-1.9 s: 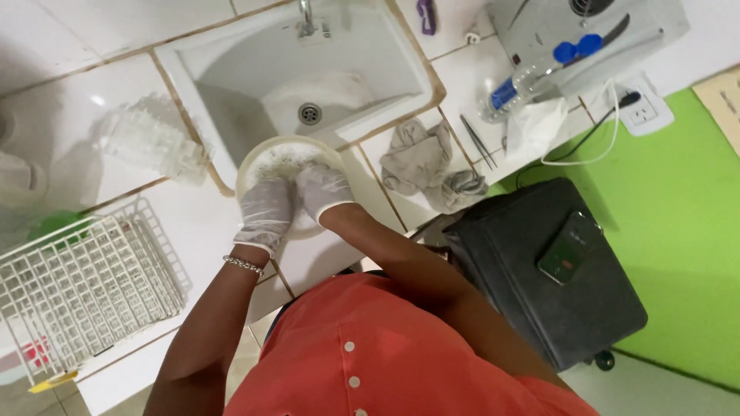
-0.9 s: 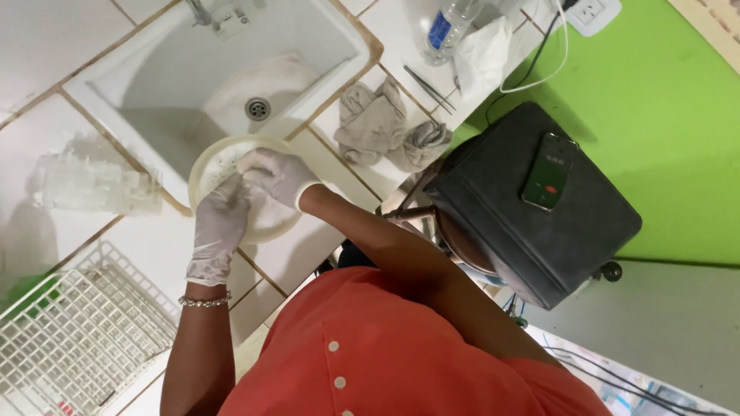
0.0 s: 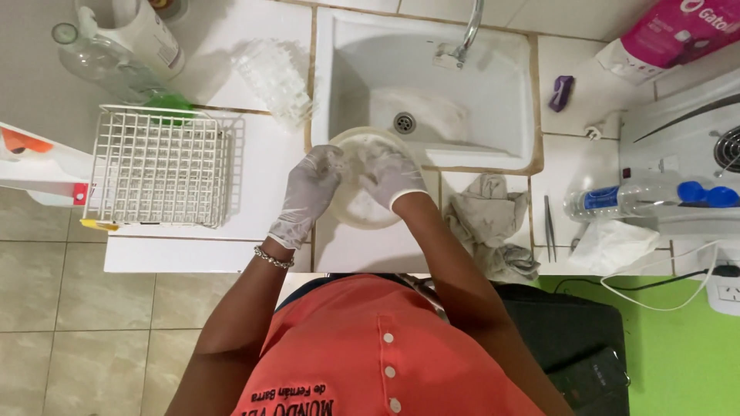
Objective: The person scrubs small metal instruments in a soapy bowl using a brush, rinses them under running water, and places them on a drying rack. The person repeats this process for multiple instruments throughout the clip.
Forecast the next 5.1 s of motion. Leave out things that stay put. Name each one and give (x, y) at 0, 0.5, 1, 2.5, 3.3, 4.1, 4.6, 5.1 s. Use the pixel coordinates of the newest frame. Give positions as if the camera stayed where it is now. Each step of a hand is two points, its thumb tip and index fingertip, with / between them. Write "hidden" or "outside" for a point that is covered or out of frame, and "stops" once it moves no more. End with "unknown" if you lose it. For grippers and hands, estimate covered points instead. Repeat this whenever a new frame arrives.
thin white cleaning brush: hidden hidden hidden hidden (411, 151) (392, 149) (414, 144) (413, 144)
small clear test tube: (336, 163) (340, 161) (346, 164) (345, 162) (356, 155) (370, 157) (360, 156) (359, 156)
left hand: (340, 175)/(342, 152) (342, 178)/(346, 142) (348, 181)/(353, 149) (346, 173)/(350, 147) (347, 156)/(346, 146) (364, 161)/(364, 153) (366, 158)/(364, 152) (376, 158)/(369, 148)
right hand: (362, 173)/(372, 167) (373, 171)/(382, 164) (392, 150)/(394, 140) (395, 175)/(394, 176) (436, 131)/(434, 134) (408, 144)/(407, 148) (441, 131)/(443, 136) (432, 129)/(441, 144)

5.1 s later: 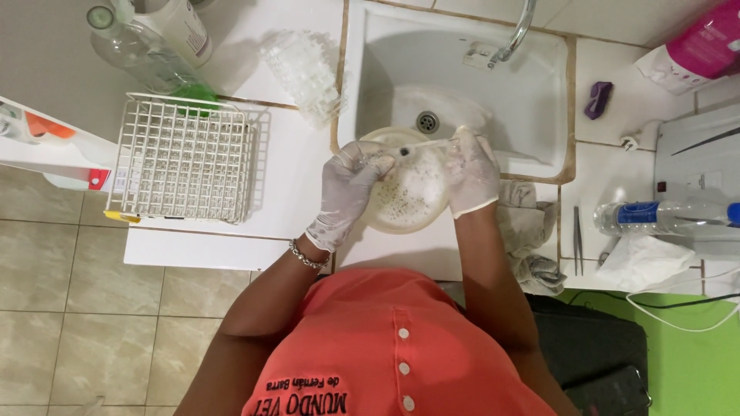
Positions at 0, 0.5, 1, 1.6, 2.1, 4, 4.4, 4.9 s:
thin white cleaning brush: (432, 143) (442, 163) (419, 160) (391, 156) (397, 147) hidden hidden hidden
small clear test tube: (378, 154) (367, 142) (371, 133) (374, 164) (379, 160) hidden hidden hidden
left hand: (395, 157)/(388, 146) (377, 149)/(370, 140) (360, 148)/(366, 136) (367, 168)/(372, 162) (380, 157)/(388, 157) (401, 196)/(398, 170) (386, 188)/(380, 193) (340, 116)/(339, 104)
right hand: (454, 129)/(461, 145) (468, 147)/(475, 138) (382, 173)/(399, 156) (381, 155)/(387, 151) (406, 152)/(400, 138) (411, 186)/(402, 177) (399, 191)/(412, 183) (402, 191)/(408, 189)

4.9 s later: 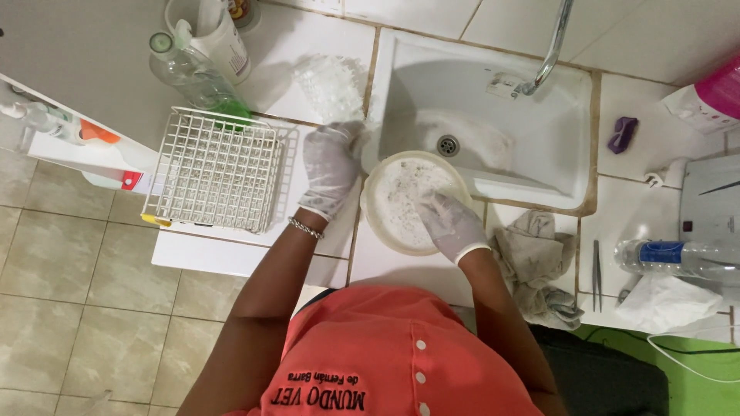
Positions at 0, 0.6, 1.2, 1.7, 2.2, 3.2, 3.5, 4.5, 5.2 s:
thin white cleaning brush: hidden hidden hidden hidden hidden (461, 190) (461, 186) (446, 177) (449, 179)
left hand: (368, 138)/(367, 127) (346, 101)/(341, 94) (385, 141)/(379, 133) (410, 204)/(410, 202) (405, 194)/(404, 194) (420, 188)/(428, 184) (424, 203)/(434, 171) stops
right hand: (423, 214)/(429, 212) (413, 215)/(415, 213) (428, 203)/(431, 201) (450, 205)/(457, 205) (425, 205)/(433, 195) (476, 183)/(500, 154) (472, 174)/(522, 143) (439, 182)/(441, 170) (442, 180)/(448, 170)

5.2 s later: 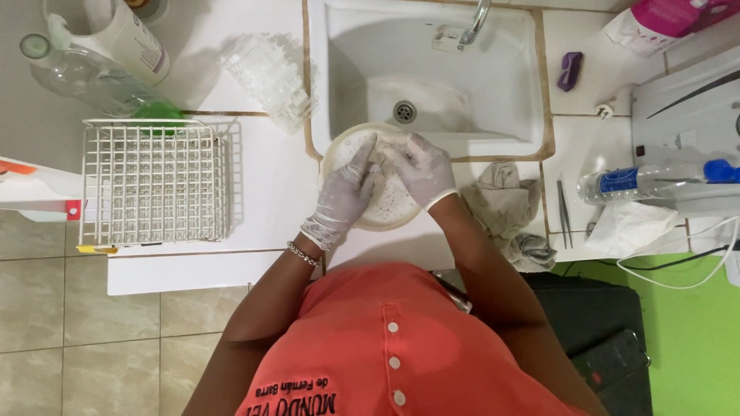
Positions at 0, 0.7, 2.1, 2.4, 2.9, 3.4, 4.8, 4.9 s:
thin white cleaning brush: (391, 146) (388, 148) (408, 167) (393, 164) (378, 147) (372, 141) (386, 148) (388, 152)
small clear test tube: (373, 163) (373, 165) (370, 167) (378, 169) (351, 154) (349, 154) (364, 167) (365, 170)
left hand: (373, 180)/(373, 140) (371, 180)/(371, 142) (354, 154)/(355, 141) (379, 168)/(377, 158) (359, 162)/(356, 148) (355, 162)/(353, 147) (377, 170)/(371, 159) (379, 174)/(375, 161)
right hand: (383, 149)/(388, 137) (387, 148)/(390, 141) (413, 156)/(420, 155) (394, 169)/(397, 156) (374, 154)/(383, 148) (380, 148)/(384, 141) (387, 138)/(394, 129) (396, 133)/(399, 129)

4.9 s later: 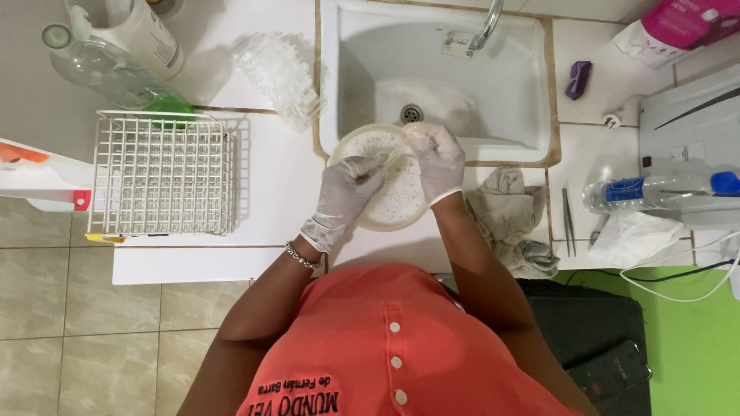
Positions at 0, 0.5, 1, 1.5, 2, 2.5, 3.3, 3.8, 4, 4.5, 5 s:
thin white cleaning brush: (399, 151) (395, 139) (383, 144) (388, 150) (386, 150) (389, 148) (390, 147) (388, 147) (384, 159) (391, 147) (398, 149)
small clear test tube: (376, 169) (376, 159) (363, 149) (376, 161) (373, 167) (377, 163) (379, 163) (378, 162) (373, 169) (379, 162) (383, 164)
left hand: (389, 173)/(385, 160) (386, 169)/(386, 157) (366, 147)/(355, 144) (374, 167)/(377, 155) (370, 165)/(376, 148) (370, 164)/(376, 145) (369, 165)/(376, 147) (371, 168)/(378, 150) (370, 164)/(377, 150) (376, 164)/(388, 162) (383, 165)/(390, 156)
right hand: (407, 133)/(410, 130) (396, 139)/(403, 133) (390, 153)/(389, 150) (396, 148)/(404, 143) (380, 157)/(393, 160) (381, 152)/(394, 160) (382, 153)/(390, 151) (387, 151)/(397, 152) (376, 158)/(387, 158) (391, 152)/(398, 152) (405, 147)/(412, 142)

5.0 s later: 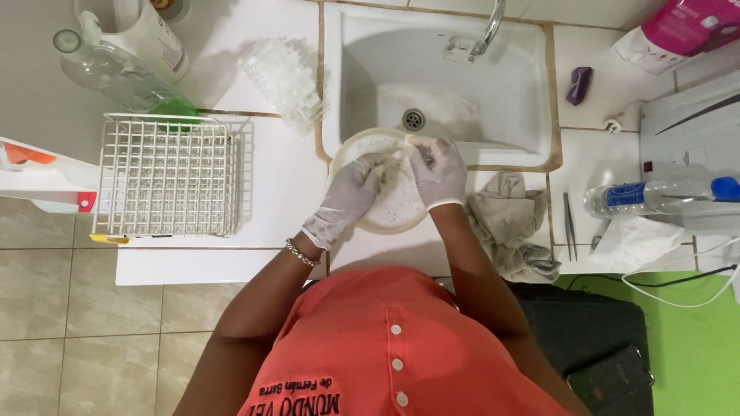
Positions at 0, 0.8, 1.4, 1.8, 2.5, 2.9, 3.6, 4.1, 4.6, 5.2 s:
thin white cleaning brush: (400, 150) (403, 159) (405, 164) (401, 167) (395, 172) (401, 166) (408, 168) (404, 164) hidden hidden
left hand: (385, 166)/(392, 157) (384, 177)/(382, 183) (391, 180)/(388, 169) (407, 173)/(404, 152) (400, 149)/(397, 136) (378, 177)/(385, 162) (293, 85)/(286, 73) (292, 71)/(285, 64) (378, 153)/(371, 151) (382, 158)/(379, 165)
right hand: (407, 148)/(414, 143) (408, 166)/(413, 163) (410, 174)/(414, 164) (400, 176)/(405, 166) (389, 179)/(382, 179) (397, 174)/(400, 162) (408, 174)/(409, 171) (398, 170)/(402, 167) (392, 195)/(406, 189) (412, 176)/(418, 182)

